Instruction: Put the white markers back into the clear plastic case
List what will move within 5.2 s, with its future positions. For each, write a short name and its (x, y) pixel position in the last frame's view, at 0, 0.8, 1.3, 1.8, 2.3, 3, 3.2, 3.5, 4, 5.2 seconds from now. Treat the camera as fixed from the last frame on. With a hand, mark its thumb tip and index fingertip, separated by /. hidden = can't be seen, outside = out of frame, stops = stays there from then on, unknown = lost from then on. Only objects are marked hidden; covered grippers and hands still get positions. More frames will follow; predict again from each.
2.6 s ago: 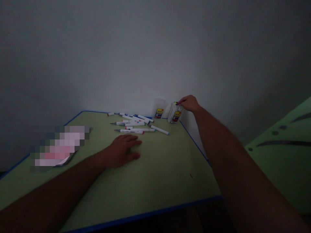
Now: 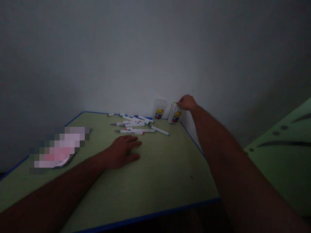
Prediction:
left hand: (139, 156)/(141, 143) (139, 156)/(141, 143) (139, 155)/(141, 143) (139, 154)/(140, 142) (137, 152)/(139, 142) (137, 153)/(138, 143) (137, 152)/(138, 142) (137, 152)/(138, 142) (134, 148)/(134, 141) (116, 137)/(118, 126)
right hand: (178, 105)/(179, 104) (179, 104)/(180, 103) (182, 103)/(181, 102) (183, 118)/(181, 117) (161, 124)/(160, 124) (155, 131)/(153, 131) (159, 128)/(157, 128) (162, 123)/(162, 125) (151, 125)/(150, 125) (144, 138)/(139, 134)

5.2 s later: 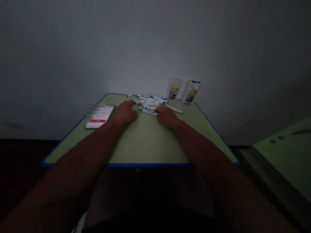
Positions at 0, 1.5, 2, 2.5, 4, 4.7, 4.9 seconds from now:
white marker with pink end: (150, 112) (155, 115) (155, 115) (155, 115) (162, 106) stops
left hand: (135, 112)/(136, 104) (135, 114)/(137, 107) (135, 114)/(138, 107) (136, 114)/(138, 107) (143, 111)/(146, 103) (139, 110)/(139, 109) (140, 110)/(139, 109)

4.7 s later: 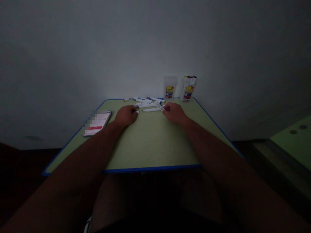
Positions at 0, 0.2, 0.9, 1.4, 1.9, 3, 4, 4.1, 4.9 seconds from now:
white marker with pink end: (160, 107) (159, 107) (160, 110) (160, 112) (161, 112) (160, 113) (160, 114) (160, 113) (155, 115)
left hand: (136, 113)/(136, 112) (137, 113)/(136, 112) (142, 115)/(142, 114) (143, 116)/(144, 112) (142, 115)/(142, 113) (139, 115)/(140, 111) (140, 116)/(141, 113) (139, 116)/(141, 112) (139, 114)/(138, 112)
right hand: (164, 112)/(163, 111) (163, 112)/(162, 111) (159, 114)/(159, 110) (158, 114)/(159, 111) (159, 115)/(158, 110) (160, 116)/(157, 109) (161, 117)/(158, 110) (162, 117)/(158, 111) (160, 116)/(158, 117)

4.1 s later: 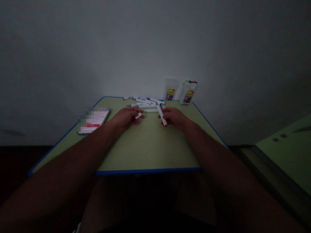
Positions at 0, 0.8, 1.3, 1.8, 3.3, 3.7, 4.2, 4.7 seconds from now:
white marker with pink end: (161, 115) (156, 116) (154, 118) (152, 118) (152, 111) stops
white and pink marker cap: (138, 116) (140, 115) (143, 117) (143, 118) (139, 110) (142, 110) (140, 112) (140, 114)
left hand: (139, 115)/(142, 112) (139, 114)/(138, 112) (143, 117)/(142, 115) (143, 117)/(142, 116) (141, 113)/(140, 108) (145, 113)/(143, 108) (142, 116)/(141, 112) (143, 116)/(142, 114)
right hand: (162, 118)/(159, 112) (160, 117)/(159, 118) (159, 119)/(157, 120) (158, 119)/(156, 120) (160, 114)/(158, 111) (160, 118)/(157, 114) (161, 114)/(159, 111) (160, 114)/(159, 112)

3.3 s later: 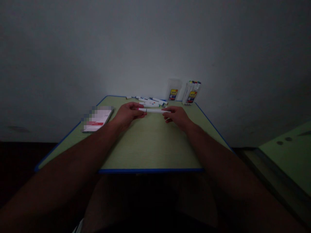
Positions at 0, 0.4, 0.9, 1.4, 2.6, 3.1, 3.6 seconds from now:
white marker with pink end: (155, 111) (155, 112) (156, 112) (156, 112) (157, 115) (157, 116) (167, 104)
white and pink marker cap: (142, 109) (145, 109) (142, 112) (143, 113) (147, 113) (149, 115) (164, 100)
left hand: (144, 112)/(143, 107) (148, 113)/(146, 107) (145, 115)/(144, 112) (146, 115)/(145, 114) (150, 116)/(148, 114) (152, 119)/(150, 115) (150, 119)/(150, 108)
right hand: (163, 114)/(161, 111) (163, 118)/(160, 114) (163, 114)/(162, 111) (162, 114)/(161, 112) (159, 119)/(157, 114) (158, 119)/(157, 116) (164, 110)/(164, 106)

